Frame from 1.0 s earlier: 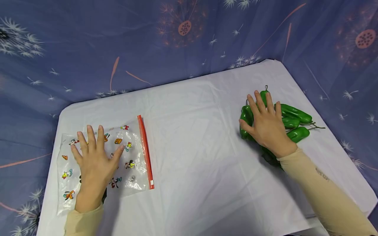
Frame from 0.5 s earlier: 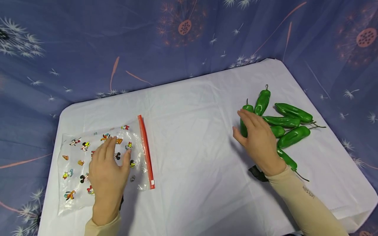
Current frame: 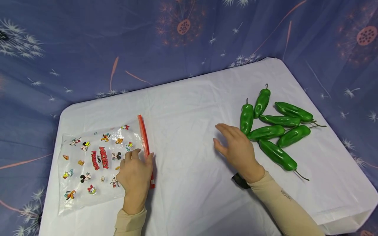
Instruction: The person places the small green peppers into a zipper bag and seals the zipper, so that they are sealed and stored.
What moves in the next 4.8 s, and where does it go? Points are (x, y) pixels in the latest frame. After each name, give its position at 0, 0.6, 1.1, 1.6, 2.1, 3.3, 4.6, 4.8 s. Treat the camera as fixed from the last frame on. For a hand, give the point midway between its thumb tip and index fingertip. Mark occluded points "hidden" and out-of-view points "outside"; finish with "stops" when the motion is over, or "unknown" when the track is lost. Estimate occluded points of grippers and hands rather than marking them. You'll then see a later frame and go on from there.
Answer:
clear cartoon zipper bag with red seal: (105, 165) (103, 166) (105, 164) (105, 164) (104, 162) (106, 151) (97, 146) (97, 146)
left hand: (142, 154) (140, 160) (139, 159) (139, 159) (127, 158) (121, 148) (100, 135) (100, 134)
right hand: (215, 134) (164, 160) (156, 167) (156, 169) (156, 170) (158, 164) (269, 137) (284, 151)

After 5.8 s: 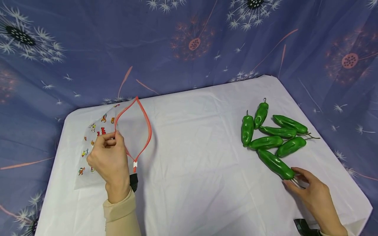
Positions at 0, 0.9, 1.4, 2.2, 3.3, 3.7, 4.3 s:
small green pepper: (276, 165) (278, 164) (279, 146) (236, 119) (190, 113) (174, 115) (159, 119)
right hand: (291, 176) (293, 175) (295, 158) (253, 127) (206, 118) (189, 119) (174, 122)

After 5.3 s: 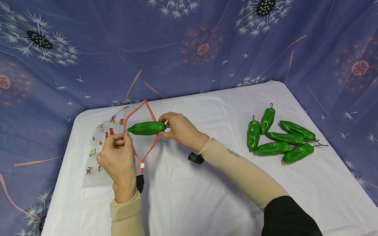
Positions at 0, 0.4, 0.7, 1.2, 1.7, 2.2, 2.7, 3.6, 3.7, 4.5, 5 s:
small green pepper: (146, 128) (147, 131) (146, 132) (135, 138) hidden hidden hidden hidden hidden hidden hidden
right hand: (159, 129) (154, 130) (152, 130) (149, 129) (152, 127) (160, 122) (167, 120) (186, 115) (188, 115) (205, 111) (217, 109)

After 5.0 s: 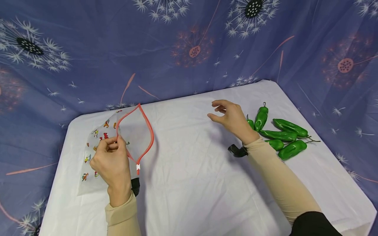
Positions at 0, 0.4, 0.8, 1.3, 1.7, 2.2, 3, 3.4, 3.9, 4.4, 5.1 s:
small green pepper: (250, 126) (250, 126) (250, 126) (250, 126) (250, 126) (250, 126) (250, 136) stops
right hand: (210, 110) (219, 109) (229, 109) (241, 111) (247, 116) (252, 121) (251, 126) (249, 128) (250, 130) (250, 130) (251, 127)

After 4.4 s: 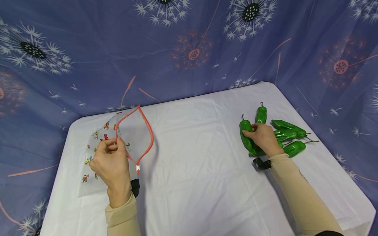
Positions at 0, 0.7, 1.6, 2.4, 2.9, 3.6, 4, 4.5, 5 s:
small green pepper: (247, 136) (247, 133) (250, 124) (246, 115) (241, 109) (230, 105) (221, 103) (208, 103) (197, 104)
right hand: (249, 131) (250, 128) (252, 118) (248, 108) (244, 103) (233, 98) (225, 96) (211, 97) (200, 98)

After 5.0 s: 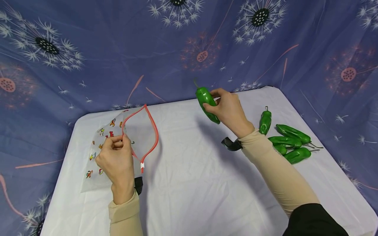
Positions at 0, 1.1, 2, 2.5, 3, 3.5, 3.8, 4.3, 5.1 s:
small green pepper: (208, 105) (184, 115) (164, 128) (157, 129) (149, 133) (143, 135) (140, 137) (137, 141) (138, 142)
right hand: (208, 99) (181, 112) (163, 128) (156, 131) (148, 134) (143, 137) (139, 138) (142, 134) (184, 126)

